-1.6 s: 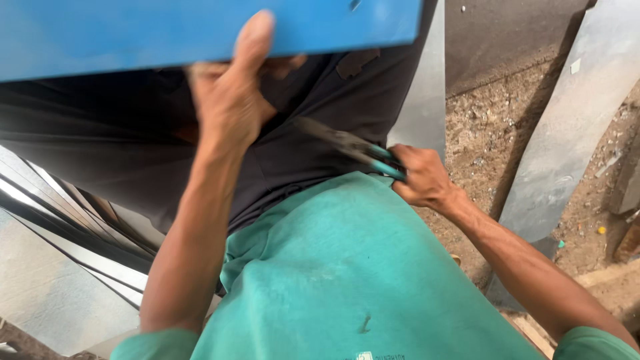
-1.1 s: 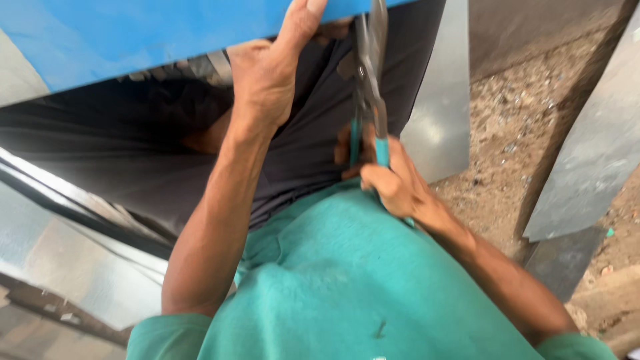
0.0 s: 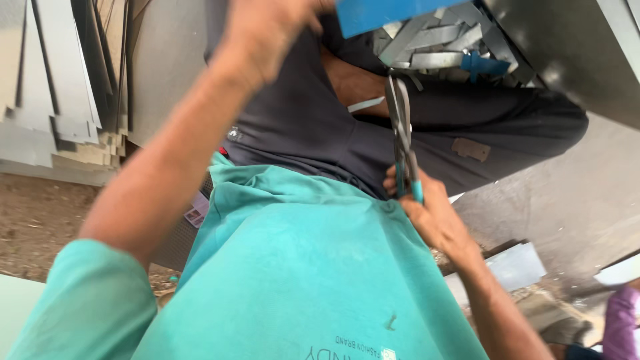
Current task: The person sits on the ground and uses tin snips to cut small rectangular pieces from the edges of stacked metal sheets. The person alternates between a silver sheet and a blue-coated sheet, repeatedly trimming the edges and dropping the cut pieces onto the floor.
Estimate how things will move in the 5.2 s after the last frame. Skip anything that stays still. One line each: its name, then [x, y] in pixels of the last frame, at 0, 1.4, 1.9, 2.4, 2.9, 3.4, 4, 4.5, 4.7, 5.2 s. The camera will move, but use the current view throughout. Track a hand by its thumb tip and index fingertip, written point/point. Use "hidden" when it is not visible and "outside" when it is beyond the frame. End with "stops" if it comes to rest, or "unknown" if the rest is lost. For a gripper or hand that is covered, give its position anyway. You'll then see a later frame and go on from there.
tin snips with teal handles: [403, 142] [383, 66] [371, 52] [434, 129] [489, 79] [466, 95] [441, 156] [440, 153] [444, 150] [426, 113]
large shiny silver-blue metal sheet: hidden outside outside [431, 2] [423, 20] [398, 34] [494, 44] [474, 37] [464, 34] [443, 57]
narrow blue metal strip: hidden [358, 27] [343, 14] hidden hidden hidden hidden hidden hidden hidden
right hand: [401, 200]/[393, 175] [384, 127]/[376, 116] [378, 103]/[373, 99] [445, 182]/[434, 155] [520, 126]/[497, 107] [476, 158]/[455, 131] [395, 191]/[407, 148] [399, 177]/[396, 163] [397, 174]/[396, 158] [419, 173]/[412, 161]

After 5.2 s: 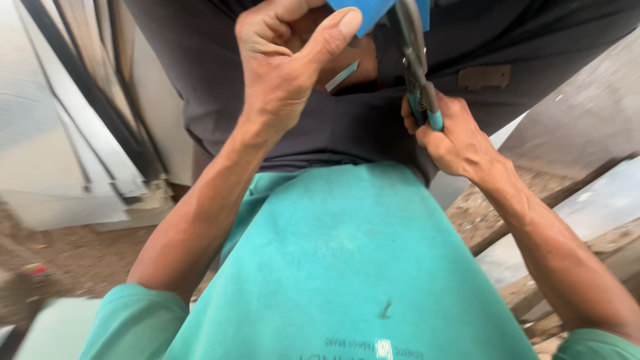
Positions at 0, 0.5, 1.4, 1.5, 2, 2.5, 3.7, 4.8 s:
tin snips with teal handles: [417, 65] [414, 57] [412, 142] [406, 133] [417, 148] [427, 163] stops
large shiny silver-blue metal sheet: [375, 12] [364, 13] outside outside outside outside outside outside
small brown notched metal template: [484, 77] [484, 77] [484, 77] [484, 77] [484, 77] [484, 77] [507, 91] [593, 97]
left hand: [347, 14]/[347, 7] [345, 15]/[347, 11] outside outside outside unknown
right hand: [428, 135]/[418, 123] [440, 118]/[428, 113] [431, 150]/[429, 134] [409, 151]/[404, 138] outside [618, 133]/[608, 130] [508, 80]/[523, 78] [585, 95]/[601, 84]

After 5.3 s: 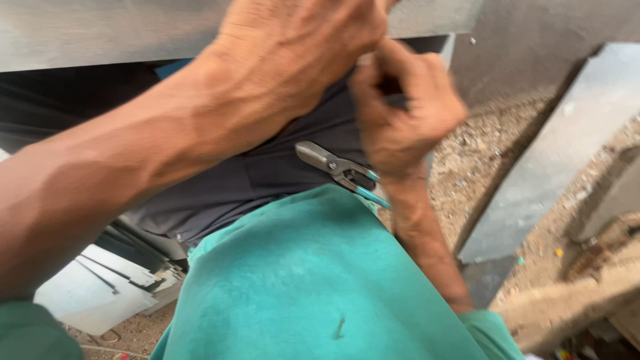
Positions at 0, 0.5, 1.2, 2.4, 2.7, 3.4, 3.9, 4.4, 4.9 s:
tin snips with teal handles: [340, 171] [340, 171] [352, 166] [245, 144] [327, 116] [363, 136] [368, 117] [394, 86] [415, 126]
large shiny silver-blue metal sheet: [180, 28] [168, 27] [400, 29] [135, 154] [170, 107] [245, 76] [239, 69] [251, 55] [240, 15]
small brown notched metal template: [390, 85] [386, 90] [381, 96] stops
left hand: [332, 24]/[333, 6] [325, 10]/outside [342, 3]/[358, 16] [133, 177]/[133, 160] [199, 125]/[209, 111] [329, 84]/[329, 77] [335, 88]/[336, 74] [342, 97]/[344, 92] [337, 42]/[350, 24]
right hand: [393, 56]/[405, 40] [385, 53]/[390, 53] [375, 189]/[391, 172] [359, 149]/[352, 144] [358, 190]/[335, 152] [341, 201]/[328, 164] [338, 173]/[329, 159] [352, 152]/[349, 136] [378, 174]/[361, 128]

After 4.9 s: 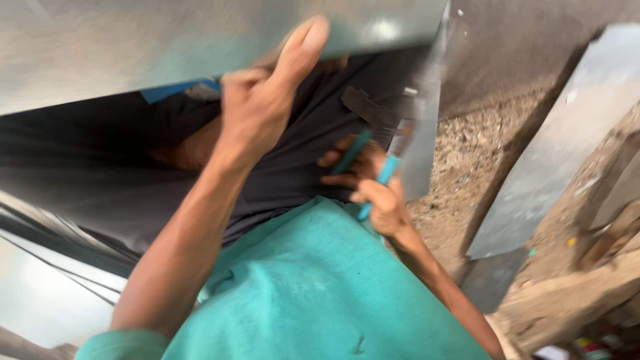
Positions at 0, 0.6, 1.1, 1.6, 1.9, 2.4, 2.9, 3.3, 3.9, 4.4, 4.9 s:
tin snips with teal handles: [395, 135] [351, 100] [383, 172] [298, 162] [305, 151] [316, 155] [345, 138] [339, 126] [369, 136] [293, 110] [307, 114]
large shiny silver-blue metal sheet: [200, 40] [158, 23] [140, 108] [190, 140] [222, 117] [214, 117] [92, 126] [105, 109] [215, 64] [281, 49] [5, 123]
left hand: [304, 58]/[318, 37] [346, 30]/[357, 43] [166, 120]/[178, 135] [221, 173]/[162, 131] [247, 148]/[184, 117] [207, 159]/[194, 147] [276, 115]/[289, 108] [294, 87]/[304, 87] outside/[18, 117] [131, 88]/[171, 78] [198, 45]/[218, 48]
right hand: [363, 187]/[343, 139] [318, 163]/[305, 142] [403, 208]/[385, 167] [413, 175]/[372, 132] [407, 150]/[408, 142] [400, 176]/[382, 154] [336, 217]/[318, 186] [330, 193]/[320, 181] [364, 196]/[352, 190] [344, 171]/[325, 148] [300, 194]/[283, 157]

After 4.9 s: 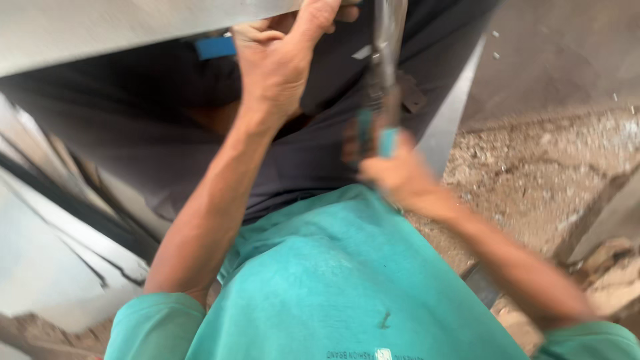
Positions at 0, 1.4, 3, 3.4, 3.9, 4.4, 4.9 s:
tin snips with teal handles: [383, 85] [367, 59] [297, 93] [386, 125] [361, 155] stops
large shiny silver-blue metal sheet: [140, 25] outside [84, 115] [112, 106] [80, 36] outside outside
small brown notched metal template: [410, 95] [410, 95] [410, 95] [410, 95] [410, 95] [410, 95] [422, 80]
left hand: outside/[339, 1] outside/[9, 78] [237, 49]/[246, 61] [261, 19]/[258, 11] outside [129, 227]/[133, 206] [284, 50]/[296, 53]
right hand: [360, 159]/[344, 125] [359, 132]/[354, 123] [302, 142]/[306, 136] [408, 174]/[409, 162] outside [264, 106]/[272, 123] [413, 82]/[436, 60]

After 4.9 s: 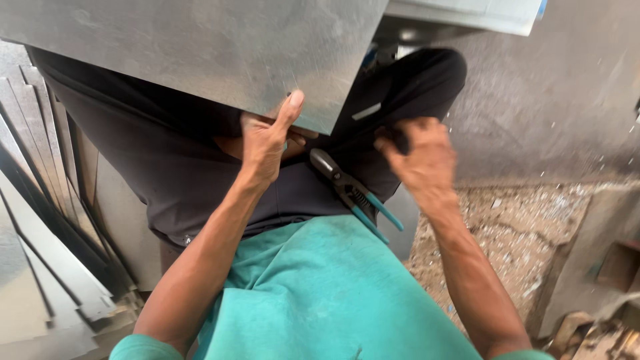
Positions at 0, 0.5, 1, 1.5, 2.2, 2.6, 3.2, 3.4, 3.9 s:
tin snips with teal handles: [350, 190] [350, 190] [350, 190] [350, 190] [350, 190] [350, 190] [382, 208] [400, 174] [365, 164]
large shiny silver-blue metal sheet: [230, 48] [228, 60] [226, 53] [244, 73] [275, 82] [244, 80] [275, 56] [250, 55] [266, 57]
small brown notched metal template: [398, 140] [366, 63] [366, 55] [367, 46] [387, 42] [385, 90] [383, 145] stops
left hand: [303, 100]/[308, 106] [308, 93]/[318, 111] [312, 89]/[316, 110] [313, 90]/[319, 110] [321, 92]/[308, 139] [316, 74]/[322, 96] [342, 76]/[349, 73] [361, 79]/[366, 83] [361, 92]/[365, 88]
right hand: [391, 140]/[408, 125] [369, 79]/[367, 73] [339, 145]/[325, 147] [372, 53]/[374, 42] [394, 53]/[392, 46] [339, 173]/[327, 169] [379, 227]/[384, 219] [382, 220]/[371, 202] [354, 217]/[337, 189]

